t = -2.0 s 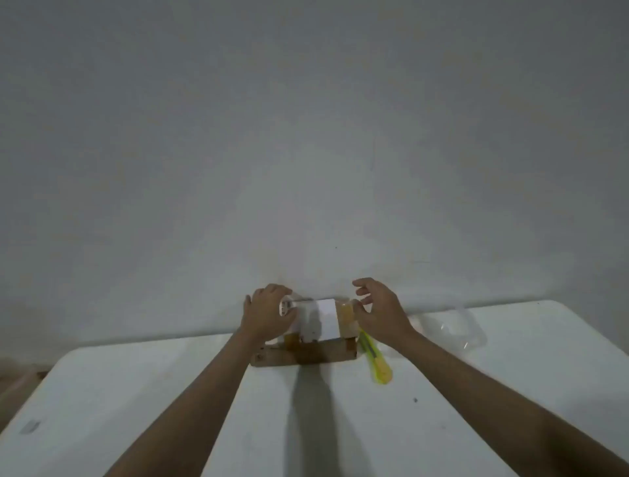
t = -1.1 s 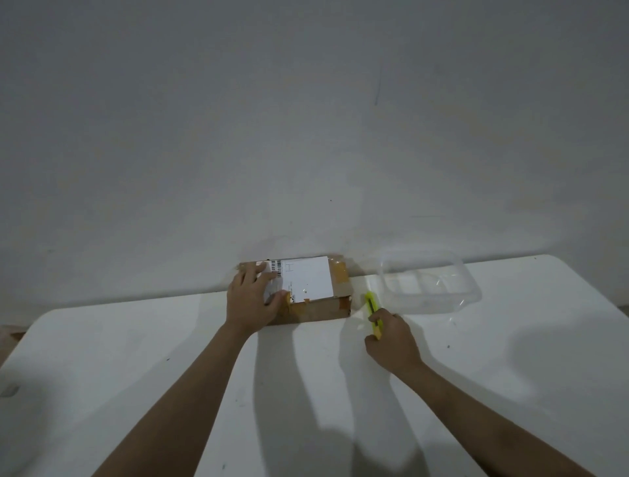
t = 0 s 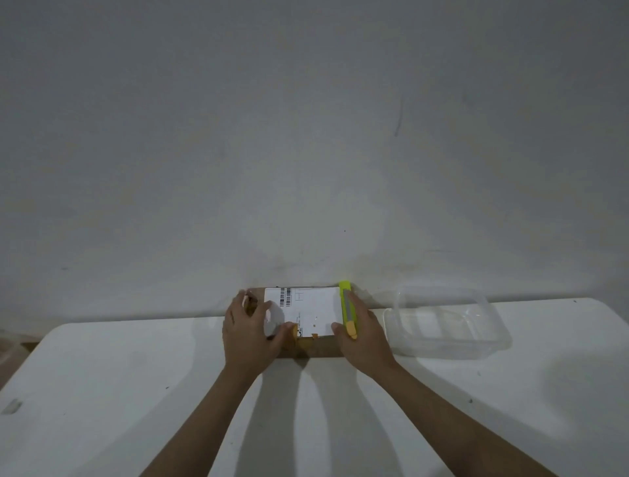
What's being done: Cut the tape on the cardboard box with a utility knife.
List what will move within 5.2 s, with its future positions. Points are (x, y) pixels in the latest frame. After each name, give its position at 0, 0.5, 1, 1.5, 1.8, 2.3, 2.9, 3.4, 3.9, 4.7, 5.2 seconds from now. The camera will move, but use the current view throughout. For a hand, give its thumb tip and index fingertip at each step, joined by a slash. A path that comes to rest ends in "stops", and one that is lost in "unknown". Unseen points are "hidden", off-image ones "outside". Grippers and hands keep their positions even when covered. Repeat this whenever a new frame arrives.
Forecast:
cardboard box with white label: (300, 320) (303, 345) (308, 410) (312, 415) (311, 410) stops
yellow-green utility knife: (349, 310) (359, 335) (381, 410) (429, 406) (423, 404) (422, 409) (418, 400) (424, 402) (428, 404) (429, 429) (440, 444)
left hand: (289, 324)/(270, 309) (289, 352)/(264, 324) (294, 421)/(266, 385) (360, 416)/(341, 363) (357, 408)/(347, 360) stops
right hand: (334, 322)/(348, 289) (343, 350)/(357, 307) (367, 418)/(376, 368) (426, 409)/(417, 366) (427, 408)/(420, 379) (425, 405)/(416, 387) (425, 403)/(410, 374) (430, 404)/(411, 379) (435, 405)/(413, 382) (440, 429)/(416, 405) (454, 439)/(425, 419)

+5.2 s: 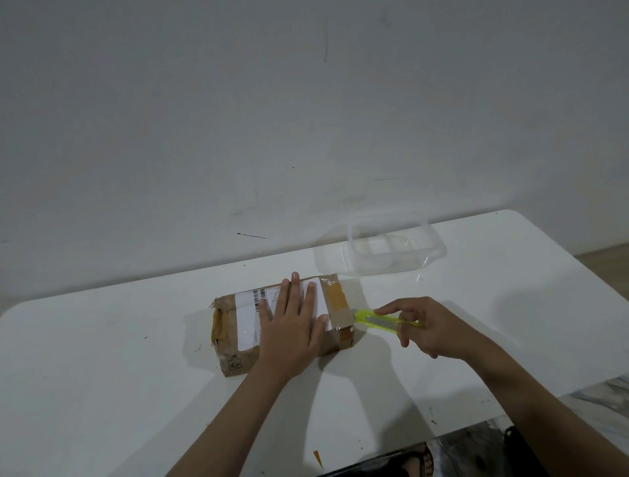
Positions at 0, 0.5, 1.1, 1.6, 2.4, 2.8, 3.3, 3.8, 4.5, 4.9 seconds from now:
cardboard box with white label: (282, 324) (276, 327) (279, 326) (282, 326) (283, 305) stops
yellow-green utility knife: (387, 322) (391, 337) (375, 342) (381, 355) (352, 332) (338, 314) (333, 310) (337, 310) (341, 320) (343, 325)
left hand: (320, 313)/(310, 282) (313, 306)/(299, 278) (288, 369)/(296, 308) (227, 353)/(273, 307) (313, 337)/(287, 284) stops
right hand: (400, 321)/(376, 311) (395, 332)/(383, 309) (378, 338)/(366, 313) (383, 349)/(370, 325) (355, 330)/(345, 307) (341, 312)/(330, 291) (340, 313)/(325, 292) (344, 313)/(325, 298) (349, 323)/(333, 306) (351, 327)/(334, 311)

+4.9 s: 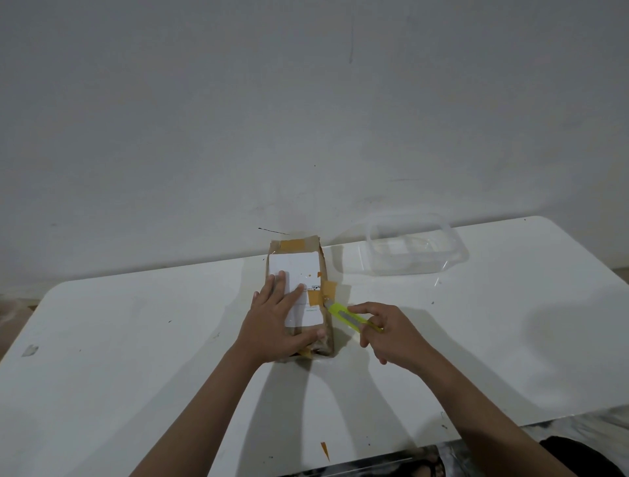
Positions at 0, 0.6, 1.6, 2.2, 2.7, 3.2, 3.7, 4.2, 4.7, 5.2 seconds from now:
yellow-green utility knife: (357, 322) (359, 329) (358, 314) (351, 308) (365, 323) (348, 289) (348, 297) (353, 299) (358, 305) (356, 309)
right hand: (364, 324)/(348, 307) (369, 333)/(351, 314) (368, 319)/(348, 301) (357, 311)/(339, 296) (379, 325)/(356, 309) (355, 294)/(340, 276) (356, 301)/(340, 284) (363, 303)/(344, 288) (359, 308)/(352, 296) (355, 312)/(348, 298)

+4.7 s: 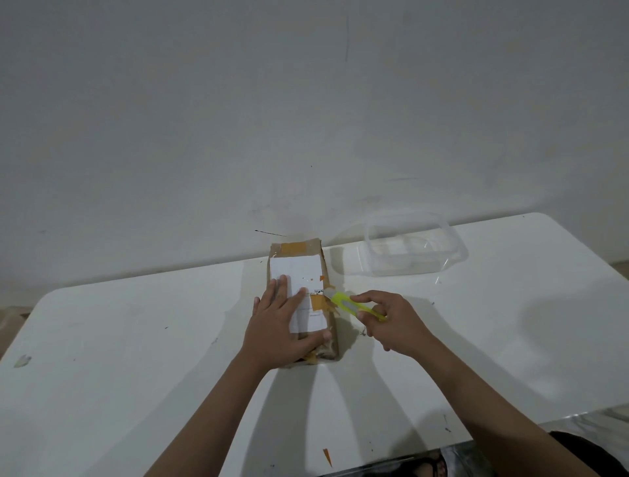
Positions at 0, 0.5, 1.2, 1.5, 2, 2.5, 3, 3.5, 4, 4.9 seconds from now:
cardboard box with white label: (301, 303) (302, 303) (300, 301) (300, 301) (300, 299) (300, 299) (297, 291) (300, 292) (296, 302) (295, 304)
yellow-green utility knife: (358, 308) (355, 312) (358, 326) (356, 326) (363, 336) (384, 338) (391, 331) (397, 301) (377, 289) (366, 280)
left hand: (329, 333)/(304, 283) (331, 333)/(305, 283) (330, 334)/(303, 282) (330, 334)/(303, 281) (330, 328)/(302, 279) (310, 343)/(313, 301) (329, 331)/(318, 310) (350, 310)/(336, 276) (353, 298)/(328, 271) (344, 298)/(328, 272)
right hand: (359, 312)/(351, 299) (355, 315)/(347, 301) (358, 325)/(349, 314) (354, 323)/(345, 312) (364, 334)/(357, 321) (384, 329)/(378, 313) (390, 322)/(385, 306) (395, 304)/(388, 288) (378, 287)/(367, 266) (384, 286)/(369, 281)

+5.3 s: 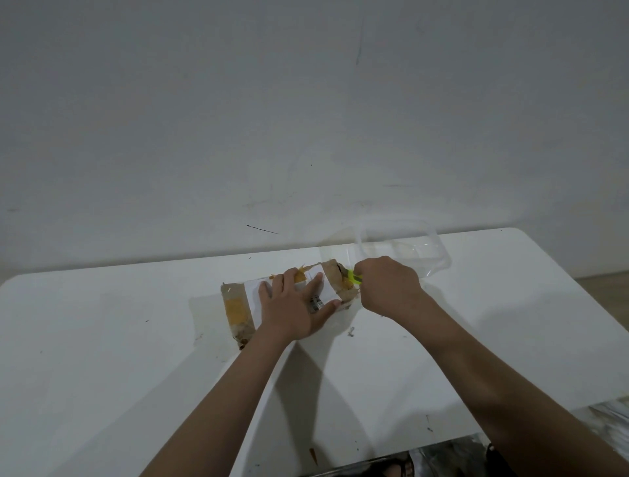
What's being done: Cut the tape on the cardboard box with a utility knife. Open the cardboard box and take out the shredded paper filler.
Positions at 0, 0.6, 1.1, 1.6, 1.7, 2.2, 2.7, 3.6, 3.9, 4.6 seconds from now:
cardboard box with white label: (286, 302) (286, 301) (287, 302) (287, 297) (285, 297) (278, 296) (271, 295) (272, 299) (273, 307) (268, 312)
yellow-green utility knife: (359, 281) (367, 278) (366, 287) (381, 274) (380, 274) (374, 290) (360, 288) (345, 265) stops
left hand: (335, 300)/(320, 272) (336, 298)/(321, 272) (337, 301)/(321, 272) (328, 302)/(324, 279) (323, 306)/(323, 281) (311, 311)/(317, 283) (298, 312)/(307, 287) (298, 316)/(299, 301) (266, 309)/(256, 285) (254, 324)/(256, 289)
right hand: (376, 288)/(362, 281) (380, 284)/(363, 276) (384, 297)/(370, 289) (381, 274)/(375, 263) (383, 275)/(377, 261) (382, 293)/(373, 271) (359, 289)/(364, 281) (314, 287)/(307, 272) (304, 313)/(304, 299) (289, 286)/(293, 259)

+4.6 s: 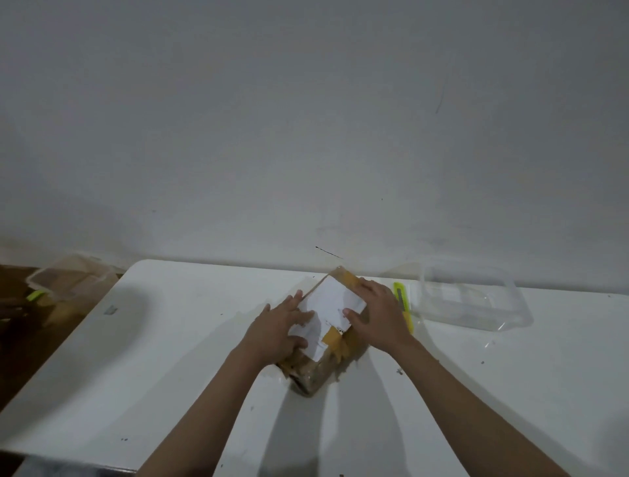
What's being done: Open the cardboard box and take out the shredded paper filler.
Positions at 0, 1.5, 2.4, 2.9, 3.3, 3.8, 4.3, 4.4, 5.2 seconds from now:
cardboard box with white label: (321, 329) (329, 328) (335, 323) stops
left hand: (307, 337)/(314, 305) (302, 321)/(284, 277) (314, 300)/(299, 281) (313, 280)/(305, 284) (325, 292)/(315, 294) (333, 338)/(329, 305) (335, 340)/(328, 303) (335, 344)/(328, 303) (337, 346)/(326, 310)
right hand: (344, 309)/(352, 284) (366, 307)/(375, 279) (365, 292)/(364, 281) (342, 307)/(347, 286) (335, 317)/(343, 296) (334, 327)/(329, 303) (334, 329)/(328, 307) (334, 330)/(329, 306) (339, 337)/(334, 304)

